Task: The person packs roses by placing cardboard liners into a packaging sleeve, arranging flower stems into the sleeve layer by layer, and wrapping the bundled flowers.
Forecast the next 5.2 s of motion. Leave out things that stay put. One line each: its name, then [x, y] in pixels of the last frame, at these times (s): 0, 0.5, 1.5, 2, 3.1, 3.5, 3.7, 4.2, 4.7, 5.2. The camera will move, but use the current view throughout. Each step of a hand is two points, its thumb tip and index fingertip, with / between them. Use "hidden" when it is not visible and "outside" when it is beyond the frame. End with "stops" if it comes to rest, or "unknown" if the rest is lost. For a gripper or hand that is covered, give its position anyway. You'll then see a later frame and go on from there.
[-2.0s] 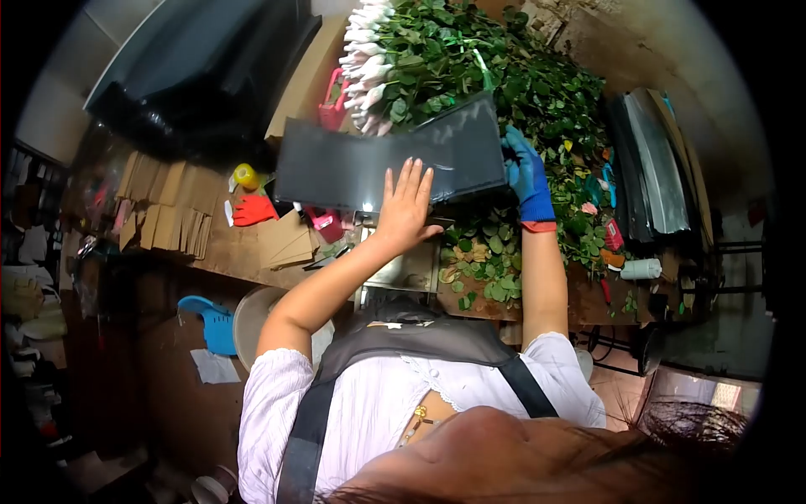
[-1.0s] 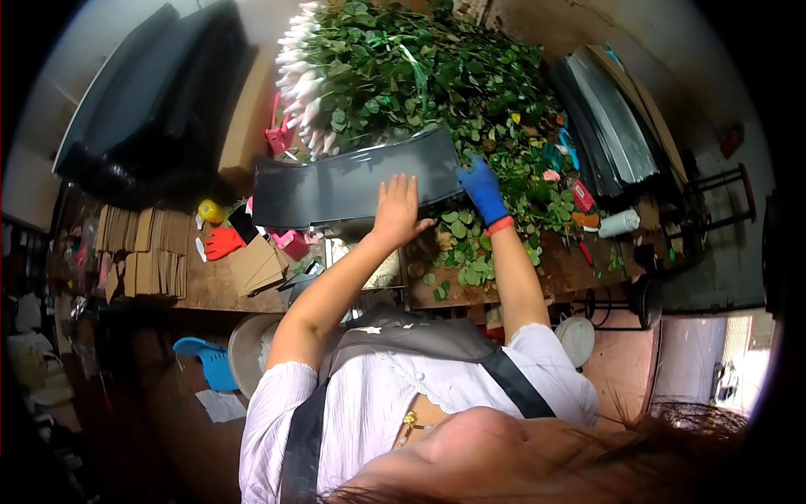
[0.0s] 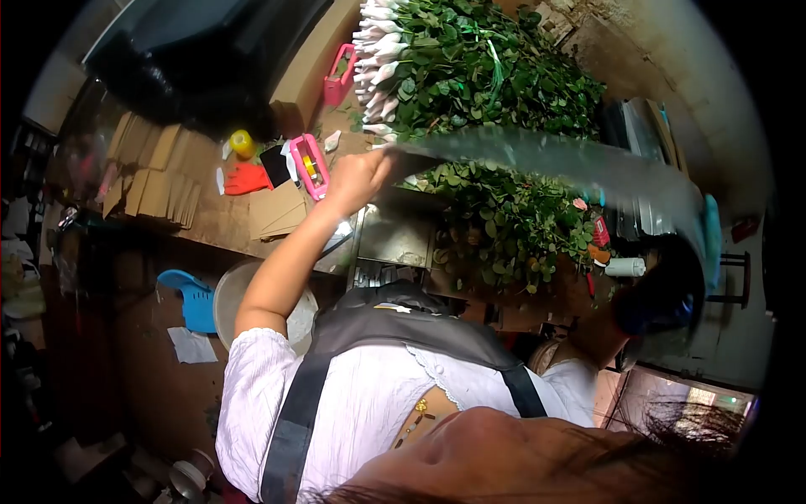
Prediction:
black corrugated packaging sleeve: [554, 157] [415, 247] [399, 240] [403, 234] [418, 224] [412, 225] stops
brown cardboard liner: [276, 209] [276, 209] [276, 209] [276, 209] [348, 225] [380, 231] [378, 231] [387, 226] stops
bunch of roses with green strap: [463, 53] [463, 53] [463, 53] [463, 53] [463, 53] [463, 53] [463, 53] [463, 53] [468, 40] [461, 72]
left hand: [389, 161]/[380, 164] [371, 242]/[384, 258] [390, 251]/[398, 214] [389, 252]/[397, 215] [393, 246]/[402, 222] [360, 242]/[367, 216] [368, 233]/[375, 225] [373, 253]/[380, 232] stops
right hand: [699, 249]/[706, 202] [455, 204]/[463, 199] [404, 208]/[406, 174] [407, 283]/[408, 260] [357, 231]/[359, 227] [387, 240]/[397, 249] [385, 242]/[400, 248] [475, 225]/[477, 225] [504, 41]/[503, 31] [511, 97]/[505, 84]

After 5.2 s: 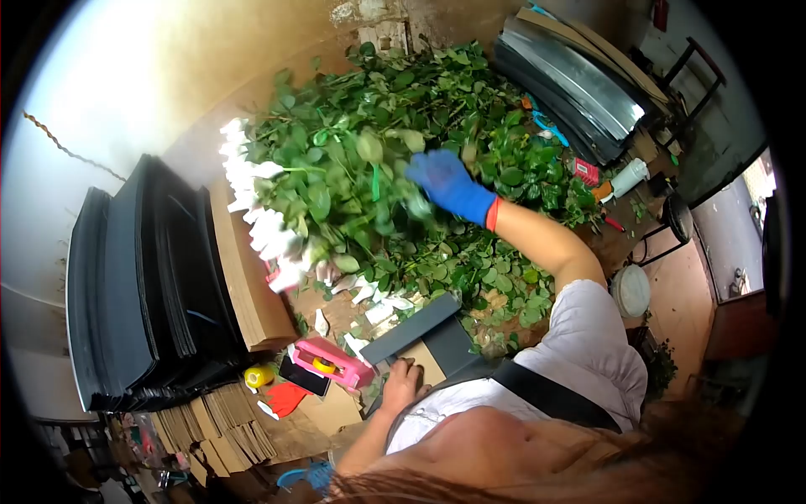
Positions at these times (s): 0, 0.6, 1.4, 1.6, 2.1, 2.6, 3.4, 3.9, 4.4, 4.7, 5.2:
bunch of roses with green strap: [359, 183] [339, 155] stops
long-stemmed rose: hidden hidden [408, 205] [421, 189] [502, 293] [505, 348] stops
long-stemmed rose: hidden hidden hidden hidden hidden hidden [464, 219] [446, 261] hidden hidden hidden
long-stemmed rose: hidden hidden hidden hidden hidden hidden hidden [454, 226] [475, 218] [463, 217] [508, 308]
left hand: [425, 384]/[419, 369] [428, 386]/[420, 371] [427, 385]/[420, 371] [425, 384]/[419, 371] [431, 387]/[418, 360] [432, 387]/[427, 373] [433, 388]/[427, 375] [430, 384]/[425, 374] [431, 386]/[426, 376] [431, 385]/[426, 377] [422, 382]/[408, 353]
right hand: [420, 171]/[403, 164] [428, 199]/[421, 193] [418, 195]/[407, 189] [437, 198]/[428, 189] [517, 286]/[510, 283] [499, 303]/[496, 294] [469, 223]/[458, 209] [470, 230]/[462, 221] [479, 230]/[471, 215] [481, 218]/[469, 206] [526, 305]/[514, 302]

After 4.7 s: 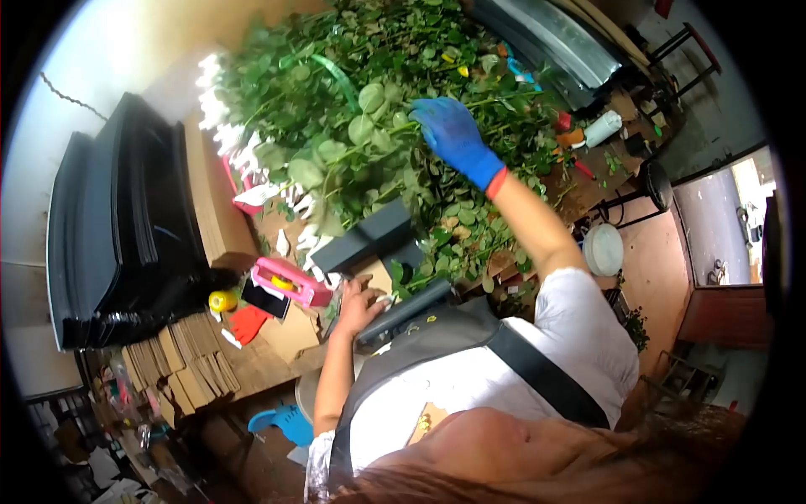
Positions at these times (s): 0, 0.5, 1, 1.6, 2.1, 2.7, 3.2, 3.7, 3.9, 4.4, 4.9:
long-stemmed rose: [413, 123] [465, 226] [451, 253] stops
long-stemmed rose: hidden hidden [413, 160] [455, 217] [446, 244] stops
long-stemmed rose: hidden hidden hidden hidden [407, 152] [423, 106] [454, 221] [453, 233] [441, 236] stops
left hand: [386, 304]/[382, 296] [377, 301]/[363, 269] [380, 295]/[378, 284] [376, 294]/[361, 267] [373, 297]/[375, 274] [372, 281]/[371, 277] [371, 282]/[357, 273] [373, 283]/[364, 269] [372, 283]/[359, 264] [374, 283]/[361, 271] [374, 282]/[360, 264]
right hand: [431, 127]/[419, 113] [483, 223]/[470, 220] [415, 165]/[405, 157] [468, 211]/[458, 212] [413, 162]/[405, 153] [443, 109]/[416, 100] [463, 223]/[451, 218] [468, 225]/[467, 223] [447, 194]/[447, 190] [466, 189]/[467, 186] [412, 161]/[396, 152]

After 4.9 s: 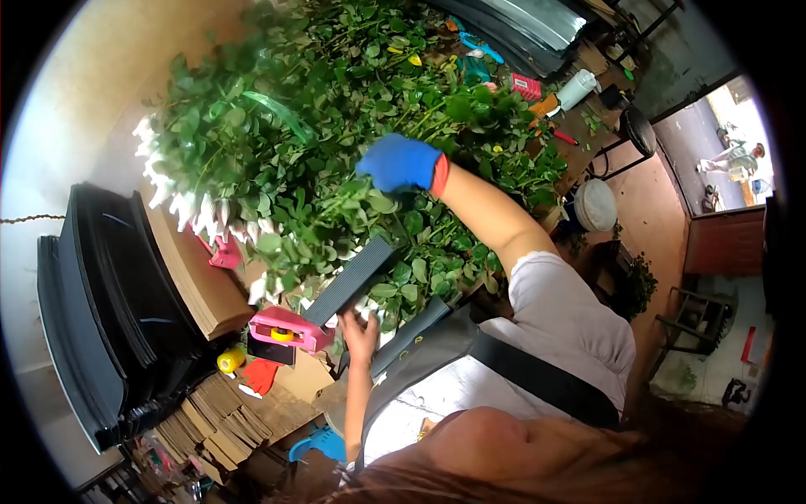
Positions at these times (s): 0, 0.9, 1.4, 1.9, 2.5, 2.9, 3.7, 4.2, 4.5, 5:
long-stemmed rose: [371, 179] [359, 159] [350, 179] hidden hidden hidden hidden hidden hidden hidden
long-stemmed rose: hidden hidden [374, 183] [361, 154] [419, 234] [403, 247] [403, 252] [416, 246] stops
white mesh bud cover: hidden hidden hidden hidden [344, 305] [346, 304] [351, 300] [336, 325] [336, 328] [335, 332]
white mesh bud cover: hidden hidden hidden hidden hidden hidden hidden [363, 310] [363, 310] [347, 318]
left hand: [372, 314]/[353, 299] [372, 314]/[353, 301] [370, 309]/[351, 297] [370, 311]/[353, 300] [372, 308]/[364, 310] [369, 308]/[353, 299] [356, 306]/[351, 308] [331, 332]/[337, 332] [344, 307]/[345, 314] [335, 330]/[343, 329]
right hand: [381, 185]/[361, 177] [376, 160]/[361, 152] [389, 190]/[380, 181] [372, 147]/[354, 140] [443, 216]/[428, 212] [425, 247]/[406, 226] [380, 278]/[387, 270] stops

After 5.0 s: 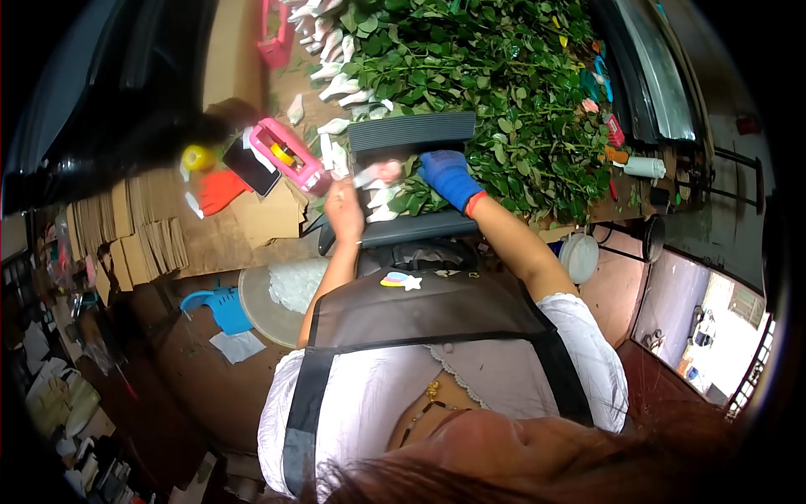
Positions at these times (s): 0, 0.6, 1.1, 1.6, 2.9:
white mesh bud cover: [343, 184] hidden hidden [334, 226] hidden
white mesh bud cover: [366, 178] [359, 191] [348, 212] [337, 233] hidden
white mesh bud cover: [383, 197] [383, 197] [381, 197] [339, 241] hidden
left hand: [346, 182]/[353, 187] [358, 184]/[359, 190] [381, 206]/[370, 208] [350, 224]/[338, 226] [380, 209]/[356, 176]
right hand: [418, 169]/[427, 163] [412, 178]/[424, 161] [414, 185]/[423, 165] [411, 183]/[416, 167] [397, 210]/[401, 204]

